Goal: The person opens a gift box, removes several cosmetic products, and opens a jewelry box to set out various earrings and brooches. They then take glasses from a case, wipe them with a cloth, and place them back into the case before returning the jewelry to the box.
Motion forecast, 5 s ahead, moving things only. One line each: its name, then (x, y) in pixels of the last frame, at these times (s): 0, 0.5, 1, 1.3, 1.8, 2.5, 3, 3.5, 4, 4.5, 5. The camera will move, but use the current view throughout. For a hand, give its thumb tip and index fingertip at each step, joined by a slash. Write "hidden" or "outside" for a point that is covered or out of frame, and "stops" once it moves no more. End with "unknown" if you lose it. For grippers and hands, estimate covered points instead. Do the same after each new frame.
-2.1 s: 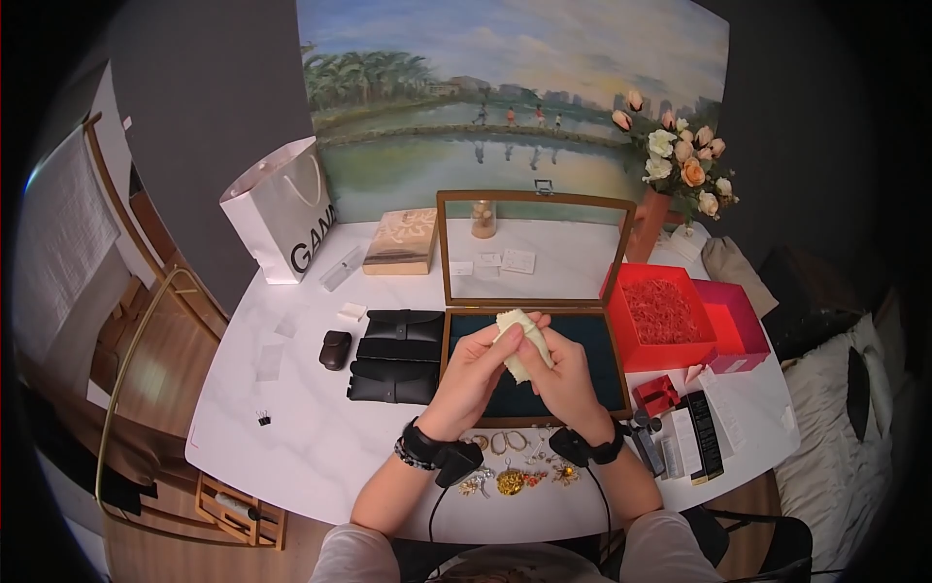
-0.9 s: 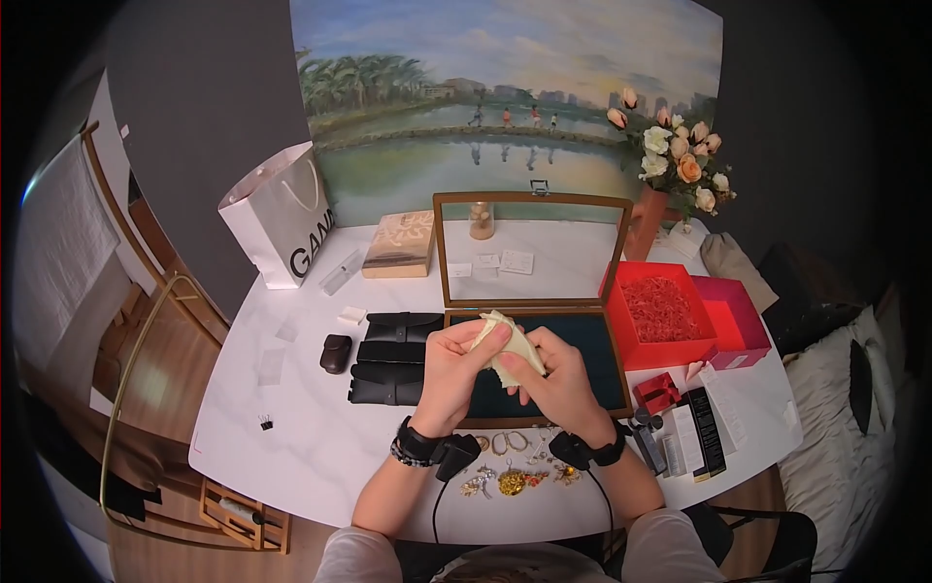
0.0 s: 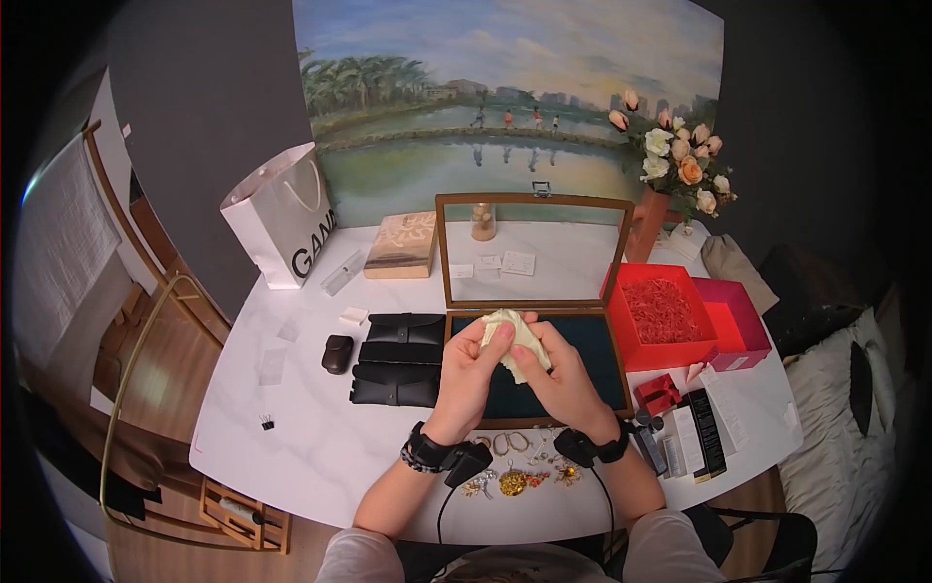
pale yellow cleaning cloth: (515, 341) (513, 342) (511, 343) (514, 349) (511, 346) (499, 356) (501, 364) (554, 310) (544, 320) stops
thin-framed tinted glasses: hidden hidden hidden hidden (501, 362) (490, 344) (493, 339) (540, 355) (526, 344) (547, 349) (550, 355)
left hand: (508, 322)/(526, 321) (509, 324)/(533, 323) (510, 324)/(532, 318) (500, 319)/(531, 315) (489, 316)/(519, 297) (488, 315)/(508, 297) (473, 312)/(499, 307) (533, 344)/(550, 335) (553, 362)/(556, 376) (559, 384)/(562, 374) (554, 377)/(555, 364)
right hand: (520, 343)/(512, 333) (517, 348)/(509, 330) (517, 345)/(508, 336) (516, 349)/(506, 350) (528, 337)/(511, 347) (509, 357)/(501, 367) (513, 354)/(499, 361) (567, 312)/(551, 311) (567, 312)/(543, 318) (567, 327)/(547, 317) (559, 335)/(541, 334)

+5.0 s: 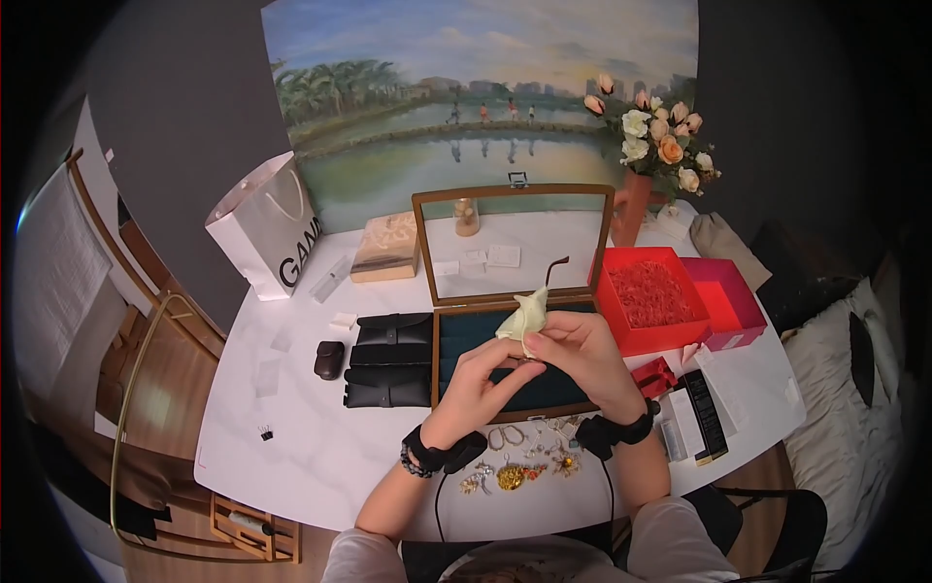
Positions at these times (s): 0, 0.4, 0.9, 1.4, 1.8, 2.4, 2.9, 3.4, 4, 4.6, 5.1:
pale yellow cleaning cloth: (524, 316) (497, 340) (500, 341) (520, 308) (505, 309) (496, 299) (489, 299) (496, 293) (490, 307) (494, 303) (478, 317)
thin-framed tinted glasses: (530, 347) (504, 367) (494, 360) (513, 343) (508, 335) (502, 332) (484, 315) (494, 325) (494, 336) (510, 301) (494, 296)
left hand: (537, 369)/(537, 356) (475, 315)/(481, 314) (465, 309)/(489, 299) (495, 326)/(519, 326) (493, 323)/(505, 341) (465, 309)/(488, 306) (474, 317)/(474, 313) (481, 319)/(504, 311) (473, 321)/(482, 321) (468, 318)/(478, 327) (475, 318)/(488, 303)
right hand: (537, 326)/(519, 326) (506, 352)/(507, 360) (491, 362)/(493, 369) (522, 321)/(504, 328) (519, 321)/(512, 326) (515, 325)/(517, 306) (497, 344)/(508, 334) (508, 337)/(507, 334) (503, 345)/(502, 341) (520, 323)/(520, 319) (506, 334)/(506, 328)

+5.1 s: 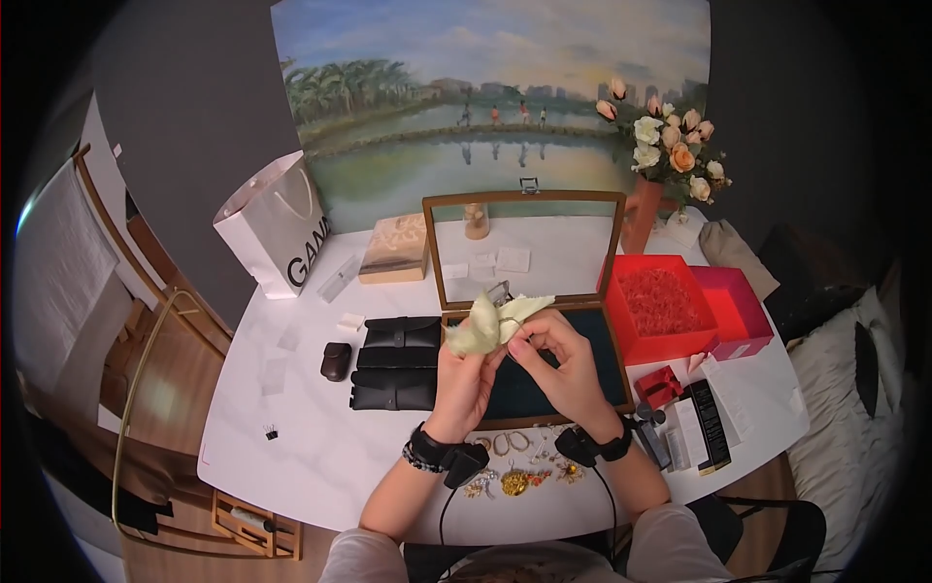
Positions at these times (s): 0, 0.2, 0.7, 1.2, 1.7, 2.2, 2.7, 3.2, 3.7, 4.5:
pale yellow cleaning cloth: (488, 325) (513, 321) (499, 329) (495, 323) (482, 315) (486, 319) (475, 316) (473, 324) (489, 331) (484, 325)
thin-framed tinted glasses: (504, 305) (503, 303) (487, 315) (498, 316) (494, 327) (496, 336) (486, 330) (487, 336) (485, 319) (501, 322)
left hand: (485, 327)/(498, 311) (492, 329)/(513, 319) (479, 328)/(516, 319) (479, 328)/(506, 325) (475, 321)/(501, 306) (475, 324)/(503, 308) (462, 322)/(481, 297) (467, 326)/(490, 306) (475, 333)/(511, 310) (482, 338)/(485, 320)
right hand: (515, 344)/(516, 337) (514, 344)/(514, 333) (513, 351)/(505, 346) (515, 350)/(506, 347) (509, 351)/(503, 348) (501, 355)/(496, 348) (503, 354)/(497, 349) (506, 352)/(499, 353) (517, 345)/(506, 350) (521, 340)/(508, 349)

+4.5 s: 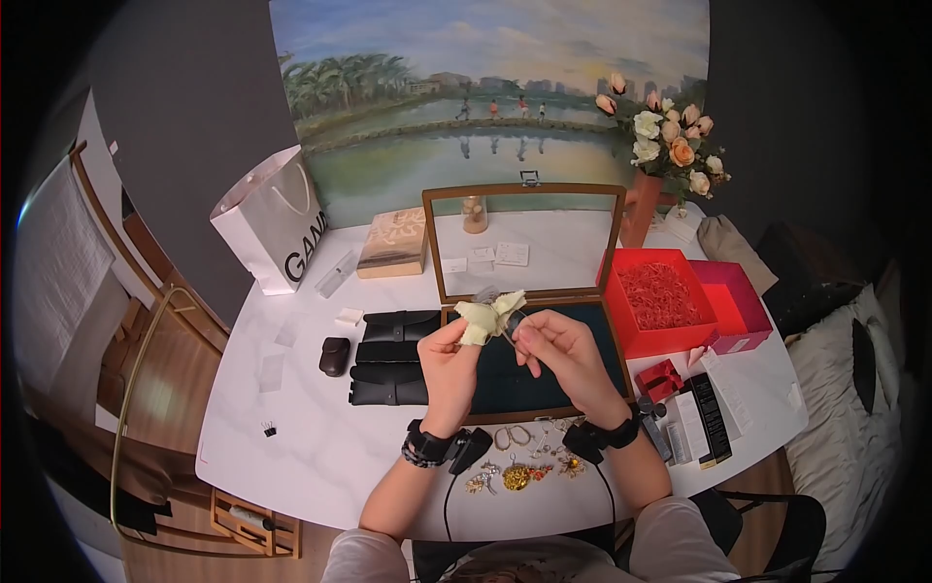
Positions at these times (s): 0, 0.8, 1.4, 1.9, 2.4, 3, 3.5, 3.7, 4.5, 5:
pale yellow cleaning cloth: (486, 316) (483, 334) (504, 335) (487, 327) (509, 323) (515, 327) (521, 346) (526, 361) (545, 379) (566, 374)
thin-framed tinted glasses: (504, 313) (503, 357) (519, 322) (511, 333) (511, 327) (522, 320) (528, 309) (552, 308) (575, 310) (581, 300)
left hand: (484, 330)/(488, 312) (477, 338)/(465, 296) (505, 336)/(502, 320) (484, 320)/(488, 326) (497, 328)/(501, 316) (496, 323)/(514, 306) (515, 330)/(528, 323) (524, 339)/(543, 342) (548, 359)/(562, 385) (561, 375)/(567, 364)
right hand: (525, 331)/(512, 340) (508, 352)/(497, 367) (530, 326)/(518, 326) (522, 334)/(509, 342) (512, 343)/(503, 334) (531, 321)/(529, 323) (549, 303)/(527, 311) (541, 312)/(520, 311) (573, 294)/(558, 304) (585, 286)/(572, 297)

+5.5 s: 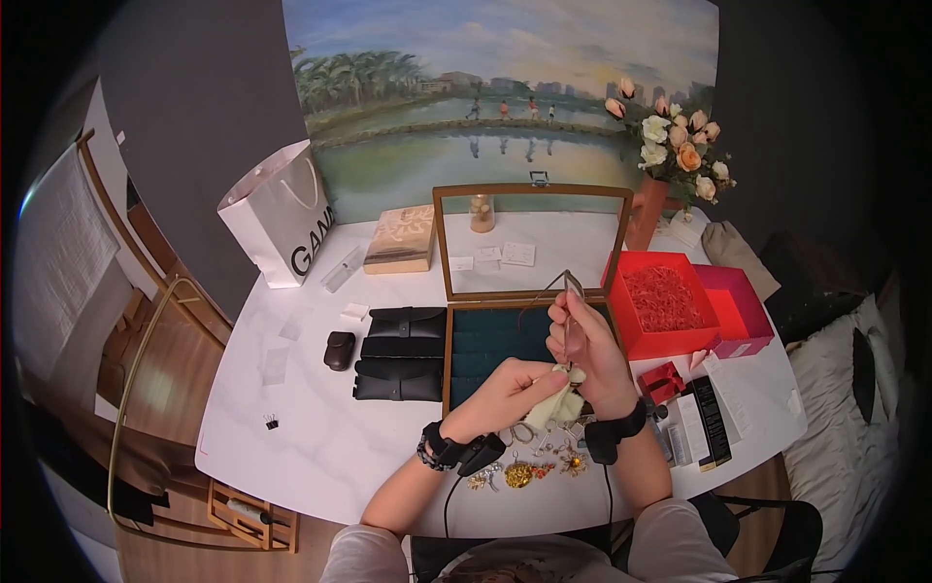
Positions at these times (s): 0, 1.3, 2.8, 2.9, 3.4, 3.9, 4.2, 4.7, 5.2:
pale yellow cleaning cloth: (558, 399) (508, 329) (515, 338) (510, 335) (532, 349) (534, 331) (539, 352) (535, 339) (501, 329)
thin-framed tinted glasses: (566, 308) (522, 363) (534, 373) (529, 373) (554, 349) (545, 318) (551, 306) (554, 313) (546, 314)
left hand: (560, 378)/(571, 389) (510, 319)/(532, 323) (498, 327)/(517, 352) (494, 326)/(514, 351) (520, 334)/(536, 357) (518, 327)/(529, 335) (525, 328)/(552, 342) (537, 341)/(548, 344) (500, 314)/(516, 322)
right hand: (575, 294)/(559, 302) (505, 364)/(502, 364) (529, 367)/(525, 367) (523, 371)/(521, 373) (554, 349)/(548, 353) (552, 317)/(541, 313) (555, 312)/(544, 304) (559, 312)/(550, 302) (557, 310)/(542, 305)

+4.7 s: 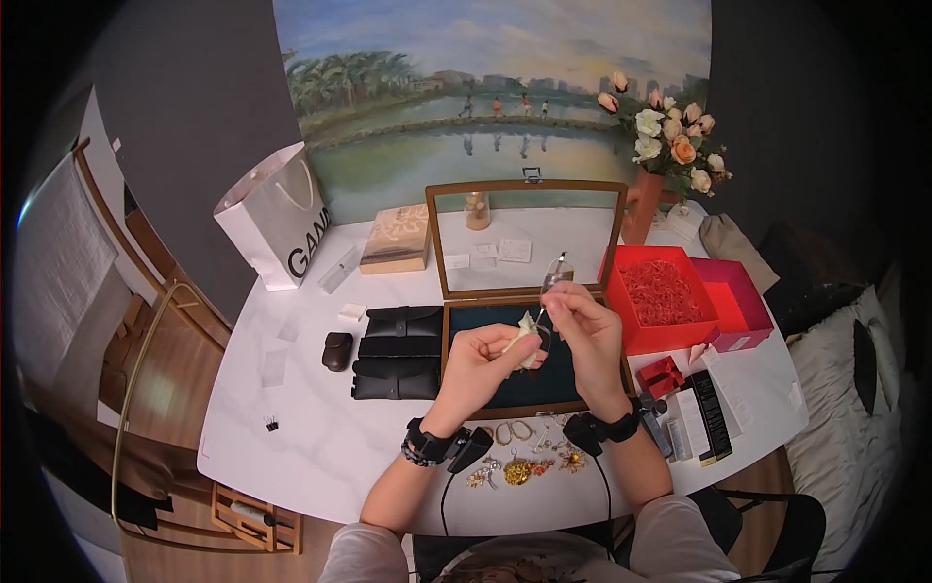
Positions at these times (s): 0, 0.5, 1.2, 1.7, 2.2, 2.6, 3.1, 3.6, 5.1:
pale yellow cleaning cloth: (523, 335) (488, 327) (484, 372) stops
thin-framed tinted glasses: (548, 309) (540, 310) (538, 303) (537, 303) (531, 333) (535, 385) (527, 345) (496, 338) (501, 316)
left hand: (530, 338)/(542, 340) (493, 311)/(509, 318) (503, 320)/(517, 323) (500, 318)/(508, 311) (505, 327)/(513, 328) (520, 330)/(516, 306) (529, 354)/(533, 343) (488, 331)/(511, 308) (482, 324)/(497, 300)
right hand: (551, 308)/(543, 298) (549, 306)/(534, 302) (543, 305)/(532, 300) (559, 295)/(556, 287) (566, 290)/(548, 287) (567, 299)/(548, 292) (558, 308)/(549, 284) (532, 351)/(518, 306) (537, 308)/(519, 299)

